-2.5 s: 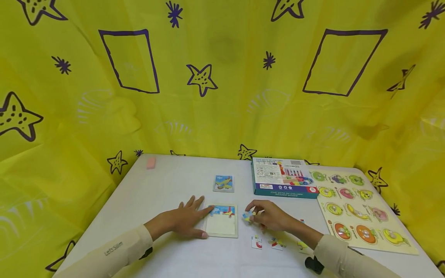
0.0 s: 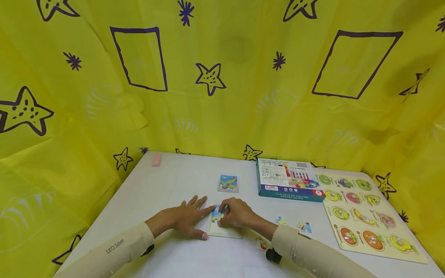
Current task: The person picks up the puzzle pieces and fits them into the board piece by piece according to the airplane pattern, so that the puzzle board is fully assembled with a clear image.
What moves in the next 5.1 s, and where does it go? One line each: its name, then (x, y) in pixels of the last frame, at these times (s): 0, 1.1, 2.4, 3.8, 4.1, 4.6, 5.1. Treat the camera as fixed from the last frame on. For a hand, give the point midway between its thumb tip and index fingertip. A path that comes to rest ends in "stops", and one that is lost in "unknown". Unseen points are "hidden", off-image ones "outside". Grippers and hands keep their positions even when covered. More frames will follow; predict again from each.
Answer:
yellow puzzle piece with airplane body: (280, 221) (280, 221) hidden (282, 222) (282, 221) (278, 221) (272, 215)
right hand: (222, 221) (224, 221) (261, 211) (282, 224) (282, 223) (281, 222) (273, 216)

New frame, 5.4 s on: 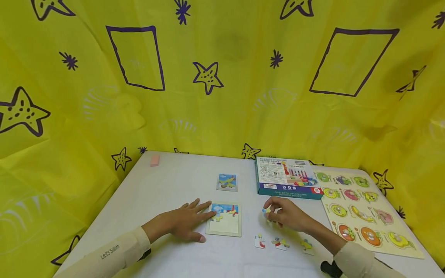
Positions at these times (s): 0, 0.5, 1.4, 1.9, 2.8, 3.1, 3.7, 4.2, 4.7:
yellow puzzle piece with airplane body: (267, 212) (258, 214) (243, 216) (233, 215) (226, 214) stops
right hand: (267, 213) (259, 215) (245, 218) (234, 219) (228, 218) stops

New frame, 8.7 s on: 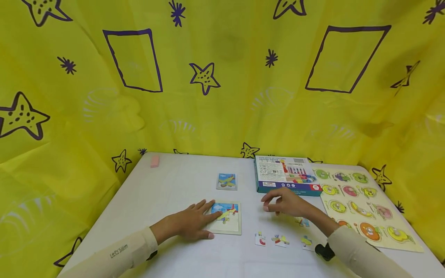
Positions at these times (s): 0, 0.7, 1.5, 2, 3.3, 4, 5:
blue puzzle piece with airplane tail section: (302, 222) (303, 221) (303, 221) (291, 214) (236, 212) stops
right hand: (266, 207) (304, 220) (309, 223) (295, 216) (236, 215) (236, 217) (239, 217)

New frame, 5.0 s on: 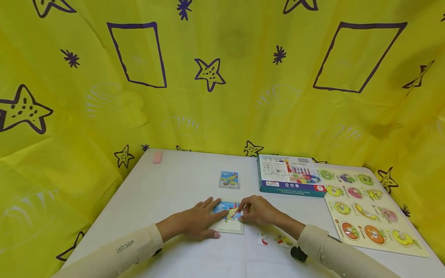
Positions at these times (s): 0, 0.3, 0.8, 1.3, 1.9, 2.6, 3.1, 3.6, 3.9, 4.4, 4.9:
white puzzle piece with red mark: (263, 239) (263, 239) (263, 239) (263, 239) (263, 239) (263, 238) (262, 238) (253, 232) (244, 229) (231, 226) (225, 225)
left hand: (228, 224) (230, 224) (231, 225) (230, 224) (219, 221) stops
right hand: (242, 217) (242, 216) (242, 218) (242, 218) (258, 222) (264, 239) (263, 239) (257, 236) (247, 230) (233, 226) (227, 223)

